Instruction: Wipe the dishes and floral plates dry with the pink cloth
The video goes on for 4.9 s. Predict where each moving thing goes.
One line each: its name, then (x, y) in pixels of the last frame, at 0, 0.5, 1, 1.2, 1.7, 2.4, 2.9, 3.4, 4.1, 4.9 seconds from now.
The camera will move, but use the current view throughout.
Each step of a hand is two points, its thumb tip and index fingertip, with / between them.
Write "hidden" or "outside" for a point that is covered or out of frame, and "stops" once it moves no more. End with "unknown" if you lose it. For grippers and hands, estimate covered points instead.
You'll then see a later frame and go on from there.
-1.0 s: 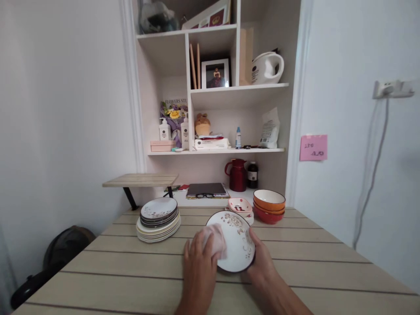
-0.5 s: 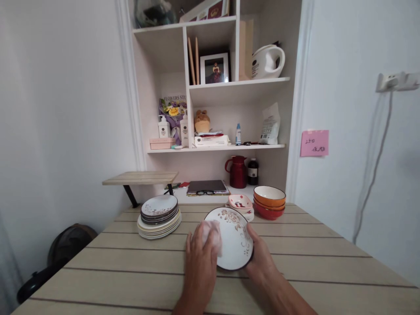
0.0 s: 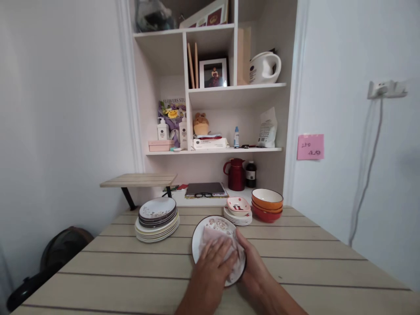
white floral plate with dark rim: (219, 250) (222, 248) (213, 259) (220, 248) (213, 258) (215, 259) (226, 244) (219, 251) (216, 252) (212, 261)
pink cloth: (220, 249) (207, 243) (210, 244) (204, 245) (213, 243) (214, 246) (220, 251) (207, 241) (214, 245) (206, 237)
left hand: (228, 269)/(239, 256) (214, 254)/(218, 237) (215, 255)/(222, 235) (208, 256)/(212, 235) (218, 256)/(225, 236) (221, 260)/(226, 239) (224, 265)/(230, 243) (210, 252)/(215, 231) (220, 254)/(231, 243) (208, 247)/(220, 232)
right hand: (233, 230)/(218, 237) (236, 230)/(222, 229) (228, 234)/(212, 235) (236, 229)/(222, 228) (227, 234)/(213, 235) (226, 237)/(216, 236) (237, 229)/(224, 231) (231, 232)/(219, 233) (228, 233)/(216, 234) (223, 237)/(213, 235)

